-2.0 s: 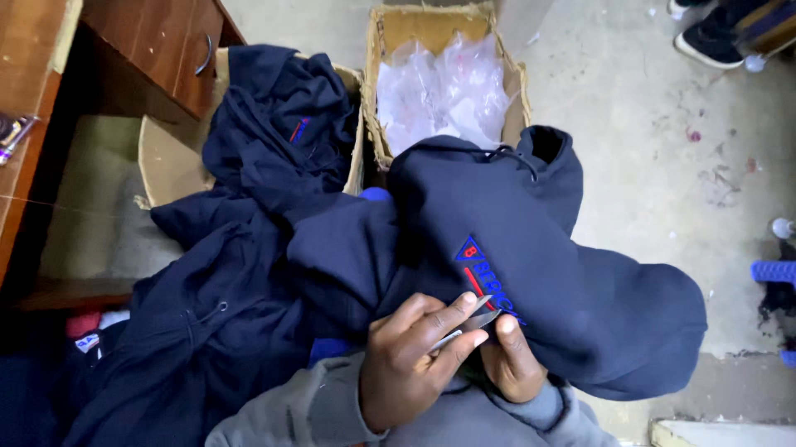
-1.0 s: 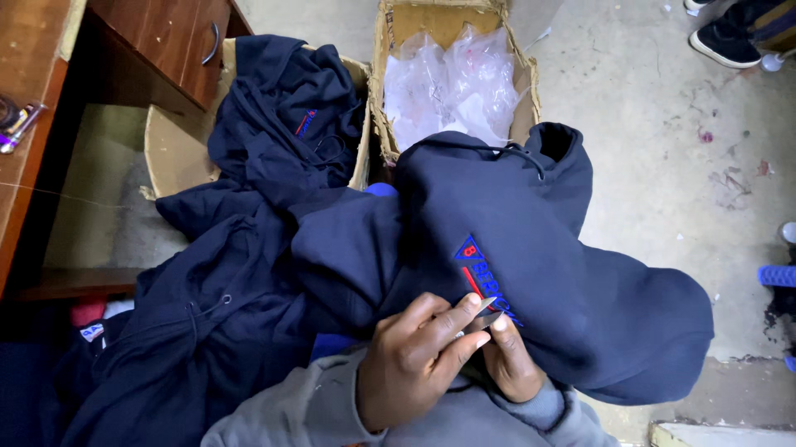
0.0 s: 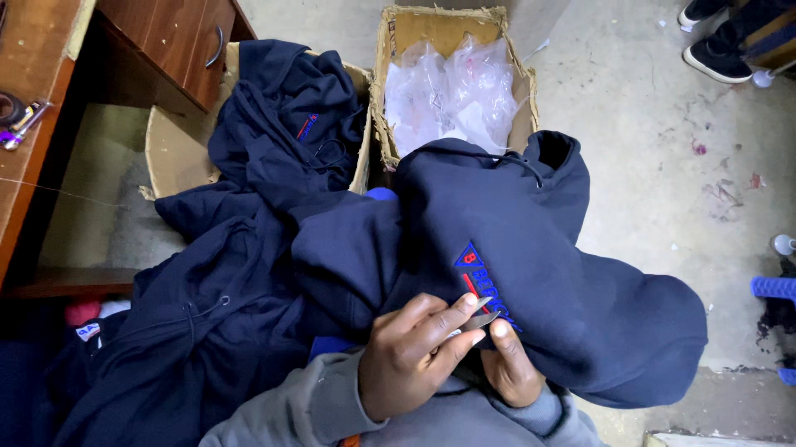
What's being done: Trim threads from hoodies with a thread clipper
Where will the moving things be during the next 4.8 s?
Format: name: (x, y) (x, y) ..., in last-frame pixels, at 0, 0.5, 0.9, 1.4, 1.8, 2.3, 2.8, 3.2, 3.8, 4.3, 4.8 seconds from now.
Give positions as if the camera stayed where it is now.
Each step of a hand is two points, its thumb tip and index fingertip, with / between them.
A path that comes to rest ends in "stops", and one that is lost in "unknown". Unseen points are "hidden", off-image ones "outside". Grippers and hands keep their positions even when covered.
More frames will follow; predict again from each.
right hand: (501, 325)/(511, 285) (499, 325)/(493, 289) (501, 327)/(531, 291) (506, 332)/(530, 288) (527, 354)/(502, 304) (525, 342)/(506, 303) (524, 346)/(500, 301) (515, 356)/(489, 316) (520, 343)/(506, 301) (515, 345)/(496, 310) (514, 345)/(493, 311)

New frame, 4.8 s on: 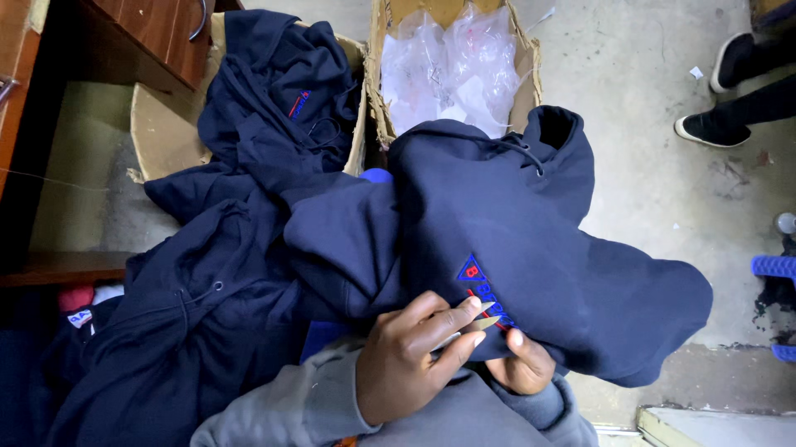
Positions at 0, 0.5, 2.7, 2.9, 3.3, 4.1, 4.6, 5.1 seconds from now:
small metal thread clipper: (471, 323) (479, 313) (424, 297) (395, 259) (300, 102) outside (337, 299) (417, 365)
navy hoodie with embroidered logo: (498, 245) (497, 243) (435, 253) (432, 268) (595, 274) stops
navy hoodie with embroidered logo: (282, 93) (282, 93) (282, 93) (282, 93) (275, 93) (224, 34) (234, 234) (311, 340)
left hand: (479, 335)/(481, 303) (475, 326)/(480, 305) (432, 309)/(441, 306) (404, 260)/(417, 259) (310, 110)/(317, 113) outside (395, 247)/(455, 243) (449, 358)/(471, 260)
right hand: (513, 334)/(491, 299) (513, 333)/(495, 294) (584, 288)/(584, 276) (638, 218)/(669, 196) (404, 240)/(394, 227) (404, 214)/(394, 199) (430, 261)/(439, 196) (541, 300)/(581, 310)

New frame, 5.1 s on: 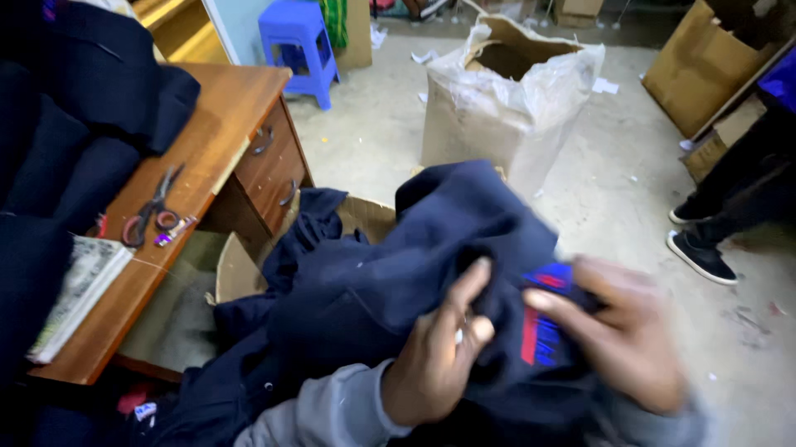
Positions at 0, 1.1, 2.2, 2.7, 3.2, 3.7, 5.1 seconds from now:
small metal thread clipper: (459, 335) (473, 315) (457, 307) (461, 312) (459, 307) (464, 312) (467, 332)
navy hoodie with embroidered logo: (417, 279) (427, 270) (423, 266) (421, 266) (426, 257) (429, 262) (430, 270)
left hand: (476, 323)/(484, 275) (465, 328)/(477, 297) (457, 315)/(471, 297) (459, 317)/(473, 306) (453, 309)/(469, 299) (463, 315)/(474, 301) (475, 340)/(482, 325)
right hand: (526, 303)/(552, 315) (496, 317)/(487, 318) (500, 317)/(489, 322) (496, 321)/(487, 328) (497, 321)/(486, 327) (503, 321)/(497, 333) (502, 327)/(497, 333)

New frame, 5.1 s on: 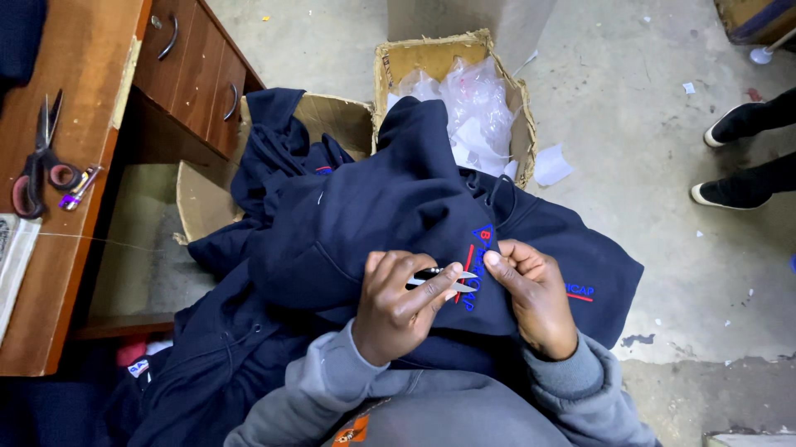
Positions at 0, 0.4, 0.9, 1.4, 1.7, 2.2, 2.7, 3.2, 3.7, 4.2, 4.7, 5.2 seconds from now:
small metal thread clipper: (443, 279) (444, 277) (443, 280) (442, 286) (441, 286) (443, 286) (446, 284) (433, 296) (434, 293) (435, 293) (438, 293) (435, 286)
left hand: (453, 287)/(460, 271) (448, 280)/(458, 271) (452, 289)/(455, 267) (452, 297)/(453, 274) (449, 297)/(454, 275) (452, 296)/(455, 274) (451, 288)/(456, 277) (441, 306)/(447, 284) (441, 301)/(448, 282) (446, 302)/(451, 282) (447, 298)/(452, 286) (443, 295)/(445, 273)
right hand: (486, 255)/(481, 260) (486, 256)/(481, 263) (487, 257)/(480, 264) (489, 260)/(478, 257) (489, 261)/(478, 258) (489, 259)/(479, 260) (491, 259)/(481, 260) (493, 255)/(486, 258) (474, 276)/(504, 266) (475, 275)/(508, 268) (488, 272)/(512, 265) (478, 283)/(512, 272)

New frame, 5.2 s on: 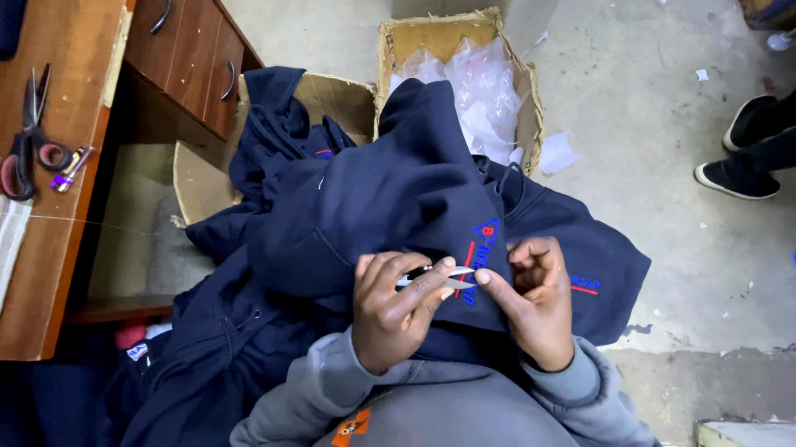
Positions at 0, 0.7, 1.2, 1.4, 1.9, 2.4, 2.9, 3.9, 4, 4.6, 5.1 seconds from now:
small metal thread clipper: (440, 277) (444, 266) (445, 266) (447, 266) (448, 271) (448, 272) (446, 267) (439, 270) (430, 257) (276, 209) (329, 182)
navy hoodie with embroidered logo: (382, 207) (383, 210) (383, 210) (384, 211) (381, 210) (382, 210) (381, 210) (463, 231) (471, 222) (445, 223) (445, 223)
navy hoodie with embroidered logo: (281, 134) (281, 134) (281, 134) (281, 134) (281, 134) (281, 134) (281, 134) (281, 134) (281, 134) (261, 161) (280, 160)
left hand: (448, 286)/(451, 263) (452, 277)/(460, 252) (453, 278)/(461, 254) (452, 274)/(461, 256) (454, 281)/(461, 261) (457, 282)/(463, 262) (456, 276)/(460, 262) (444, 270)/(446, 236) (437, 263)/(445, 236) (291, 204)/(294, 206) (328, 180)/(331, 178)
right hand: (484, 274)/(519, 263) (483, 277)/(517, 269) (483, 277)/(517, 272) (482, 276)/(515, 273) (495, 269)/(519, 264) (499, 267)/(522, 265) (494, 268)/(518, 268) (612, 303)/(606, 286) (625, 289)/(613, 263) (374, 207)/(371, 191) (375, 195)/(375, 182)

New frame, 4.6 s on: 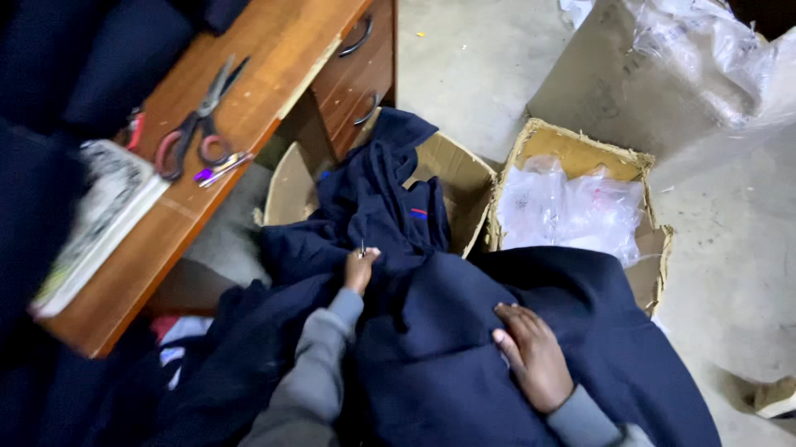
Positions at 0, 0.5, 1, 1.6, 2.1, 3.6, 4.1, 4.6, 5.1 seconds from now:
small metal thread clipper: (363, 248) (416, 236) (402, 171) (410, 158) (517, 302) outside outside outside outside
navy hoodie with embroidered logo: (373, 199) (382, 195) (386, 188) (387, 191) (567, 200) outside outside outside outside
left hand: (379, 250)/(380, 253) (417, 235)/(419, 232) (396, 178)/(403, 175) (404, 167)/(403, 170) (685, 310)/(666, 260) outside outside outside outside
right hand: (495, 333)/(494, 308) (502, 320)/(500, 300) (502, 323)/(499, 301) (500, 320)/(499, 300) (588, 335)/(562, 293) outside outside outside outside

